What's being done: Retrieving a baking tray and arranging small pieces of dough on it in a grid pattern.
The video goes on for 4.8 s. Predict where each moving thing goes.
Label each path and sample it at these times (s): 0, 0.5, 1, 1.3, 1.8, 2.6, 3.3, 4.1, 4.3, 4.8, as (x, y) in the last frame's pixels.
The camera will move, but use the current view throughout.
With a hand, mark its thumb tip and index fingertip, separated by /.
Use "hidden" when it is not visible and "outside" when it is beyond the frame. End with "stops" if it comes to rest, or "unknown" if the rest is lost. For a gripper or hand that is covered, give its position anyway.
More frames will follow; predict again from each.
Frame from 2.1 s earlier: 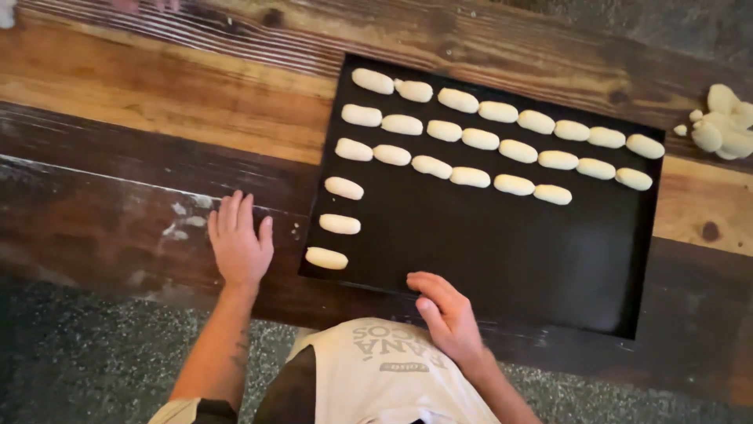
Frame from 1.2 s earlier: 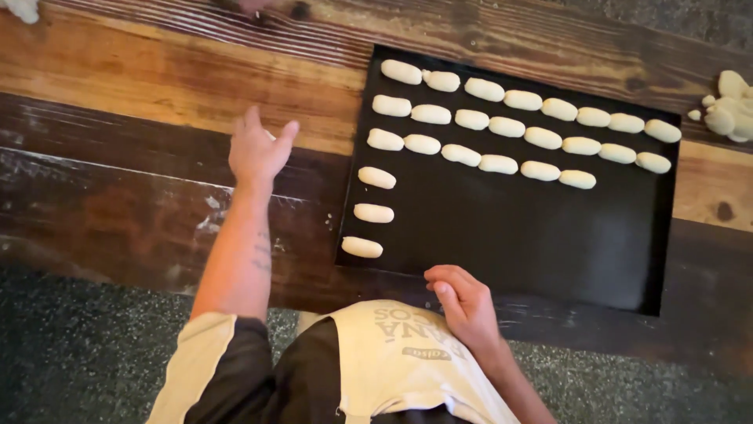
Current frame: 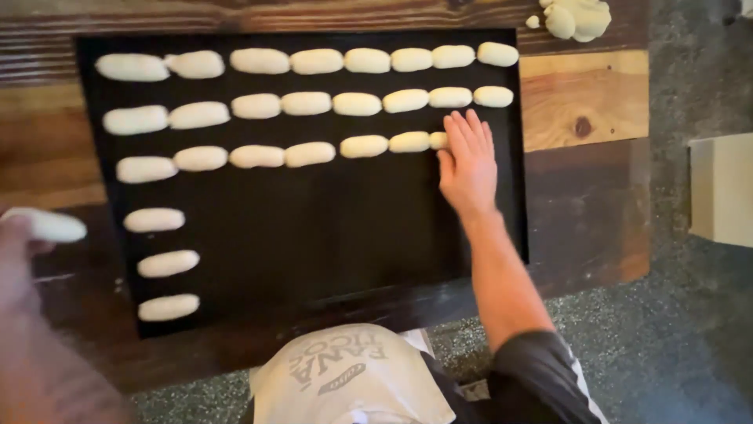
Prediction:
small oblong dough piece: (49, 225) (494, 157) (492, 145) (492, 138) stops
small oblong dough piece: hidden hidden hidden (104, 217) (39, 225) (151, 225) (208, 208) (212, 210) (206, 209) (207, 214)
small oblong dough piece: hidden hidden (37, 259) (37, 259) (47, 259) (38, 241) (268, 202) stops
small oblong dough piece: hidden hidden hidden (13, 176) (13, 176) (59, 216) (339, 218) (318, 198) stops
left hand: (32, 221)/(26, 216) (466, 141)/(472, 133) (438, 153)/(443, 121) (366, 185)/(359, 140) (30, 246)/(15, 220) (71, 230)/(43, 216) (226, 221)/(220, 200) (224, 209)/(221, 195) (197, 234)/(172, 198) (64, 281)/(9, 265)
right hand: (444, 157)/(449, 126) (494, 164)/(502, 143) (459, 161)/(481, 118) (411, 179)/(426, 130) (96, 257)/(60, 248) (165, 249)/(163, 212) (326, 235)/(333, 207) (252, 240)/(251, 192) (245, 250)/(247, 198) (221, 313)/(222, 274)

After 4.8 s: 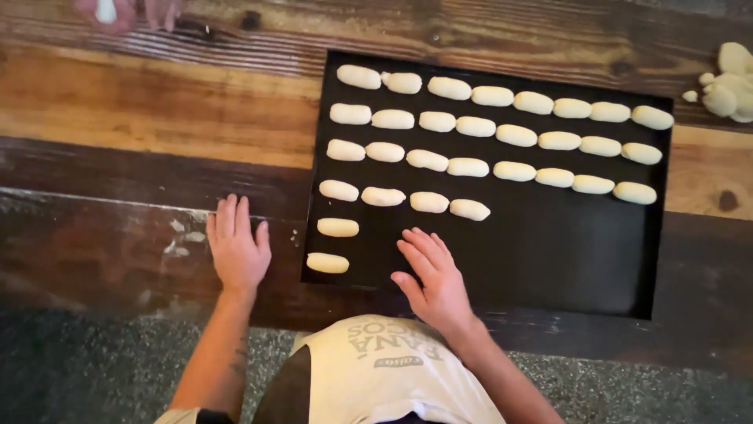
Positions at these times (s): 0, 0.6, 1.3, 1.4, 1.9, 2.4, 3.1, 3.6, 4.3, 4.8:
small oblong dough piece: hidden (215, 128) (398, 267) (404, 274) (466, 252) (507, 213) stops
small oblong dough piece: hidden hidden (241, 136) (241, 136) (266, 126) (510, 240) (554, 215) (548, 215) stops
small oblong dough piece: hidden hidden hidden hidden hidden (274, 119) (274, 119) (231, 98) (537, 229) (607, 219)
small oblong dough piece: hidden hidden hidden hidden hidden hidden (256, 126) (247, 114) (549, 257) (642, 225)
left hand: (265, 221)/(243, 198) (229, 193)/(199, 179) (373, 233)/(378, 215) (336, 210)/(338, 193) (275, 141)/(259, 122) (487, 241)/(491, 223) (428, 191)/(427, 162) (256, 124)/(229, 110) (529, 240)/(529, 225) (592, 227)/(605, 214)
right hand: (392, 274)/(400, 243) (405, 279)/(406, 260) (410, 260)/(389, 258) (404, 267)/(388, 271) (461, 260)/(470, 243) (483, 254)/(490, 231) (549, 230)/(558, 211) (435, 249)/(433, 234) (547, 260)/(550, 241) (640, 227)/(643, 215)

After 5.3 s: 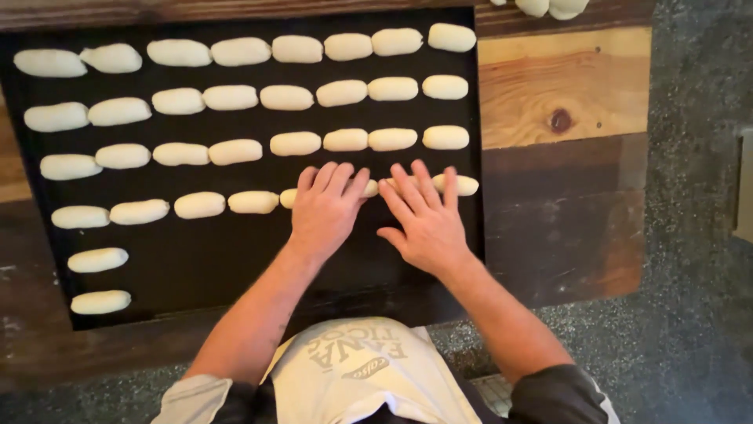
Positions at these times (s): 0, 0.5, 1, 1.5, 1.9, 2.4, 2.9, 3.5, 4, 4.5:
small oblong dough piece: hidden outside (21, 224) (115, 264) (126, 266) (141, 254) stops
small oblong dough piece: hidden hidden hidden hidden hidden hidden hidden outside (207, 304) (189, 249)
left hand: (363, 196)/(365, 173) (27, 162)/outside (47, 235)/(52, 202) (99, 265)/(98, 258) (103, 268)/(96, 257) (93, 329)/(42, 284) (102, 323)/(42, 288) outside outside outside
right hand: (375, 228)/(378, 182) (293, 255)/(301, 199) (81, 295)/(58, 264) (121, 269)/(112, 254) (114, 298)/(105, 255) (255, 321)/(250, 331) (352, 274)/(341, 292) (331, 287)/(324, 319) (177, 321)/(180, 301) (162, 277)/(163, 245)

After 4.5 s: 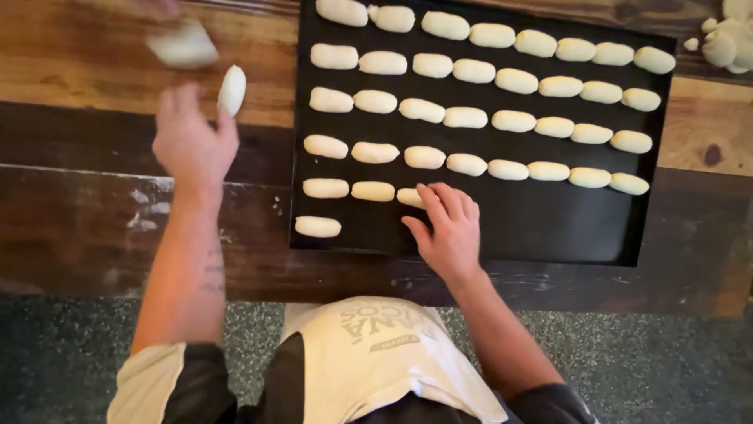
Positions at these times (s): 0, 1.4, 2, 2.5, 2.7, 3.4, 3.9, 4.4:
small oblong dough piece: (232, 91) (232, 91) (232, 91) (232, 91) (232, 91) (227, 111) (359, 230) (467, 204)
small oblong dough piece: (182, 47) (182, 47) (182, 47) (182, 47) (182, 47) (204, 108) (192, 59) (358, 210)
small oblong dough piece: hidden (177, 60) (177, 60) (177, 60) (177, 60) (177, 60) (195, 45) (384, 210)
left hand: (226, 111)/(204, 96) (345, 281)/(329, 261) (342, 280)/(326, 258) (337, 277)/(321, 252) (327, 270)/(312, 246) (194, 126)/(182, 92) (192, 70)/(182, 56) (377, 224)/(367, 202)
right hand: (402, 215)/(419, 186) (348, 273)/(348, 283) (348, 277)/(353, 283) (341, 268)/(343, 277) (327, 261)/(330, 268) (242, 114)/(219, 90) (359, 238)/(362, 217) (465, 239)/(469, 205)

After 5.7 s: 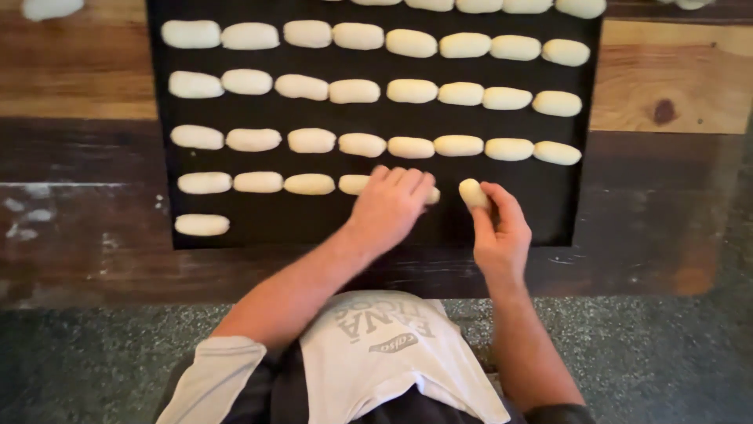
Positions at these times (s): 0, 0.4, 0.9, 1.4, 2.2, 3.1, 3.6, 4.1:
small oblong dough piece: (474, 196) (463, 195) (454, 189) (461, 188) stops
small oblong dough piece: hidden hidden (71, 162) (79, 172) (359, 237) (560, 211) (566, 190) (553, 192)
small oblong dough piece: hidden hidden hidden (32, 82) (152, 141) (515, 188) stops
left hand: (419, 215)/(427, 180) (402, 208)/(412, 175) (249, 130)/(230, 97) (141, 191)/(133, 158) (152, 152)/(145, 119) (520, 205)/(538, 183) (496, 206)/(524, 172) (83, 59)/outside
right hand: (474, 209)/(483, 187) (472, 199)/(464, 186) (437, 207)/(447, 181) (274, 213)/(276, 184) (362, 249)/(372, 225) (555, 219)/(564, 201) (504, 209)/(532, 172) (423, 219)/(437, 179)

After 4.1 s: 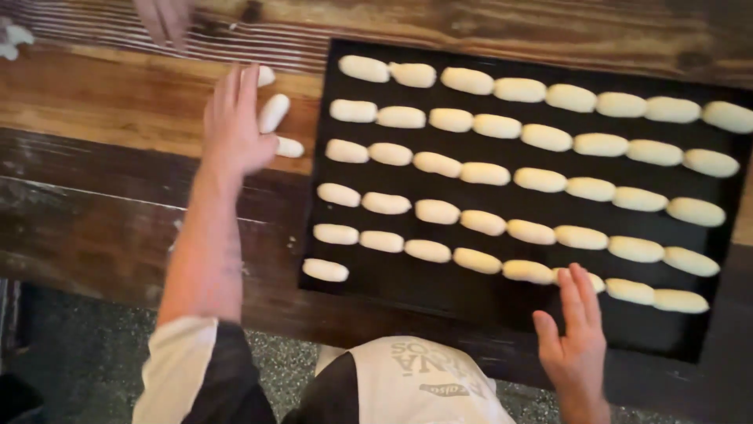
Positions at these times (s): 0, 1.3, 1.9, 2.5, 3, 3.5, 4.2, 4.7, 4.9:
small oblong dough piece: (260, 77) (296, 256) (384, 313) (423, 295) stops
small oblong dough piece: (284, 147) (368, 288) (372, 283) stops
small oblong dough piece: (273, 113) (301, 240) (416, 326) (475, 308) (467, 300) stops
small oblong dough piece: hidden (200, 82) (200, 82) (200, 82) (200, 82) (215, 67) (501, 332) (513, 306) (512, 309)
left hand: (275, 130)/(254, 63) (309, 260)/(308, 232) (380, 315)/(390, 290) (420, 300)/(422, 286) (403, 281)/(404, 257) (218, 79)/(199, 64) (405, 300)/(412, 285) (472, 303)/(476, 291) (351, 221)/(352, 201)
right hand: (543, 311)/(565, 276) (364, 291)/(367, 277) (397, 329)/(415, 300) (462, 314)/(467, 298) (440, 320)/(457, 287) (433, 318)/(439, 289) (490, 342)/(501, 314) (500, 312)/(497, 291) (488, 324)/(501, 299)

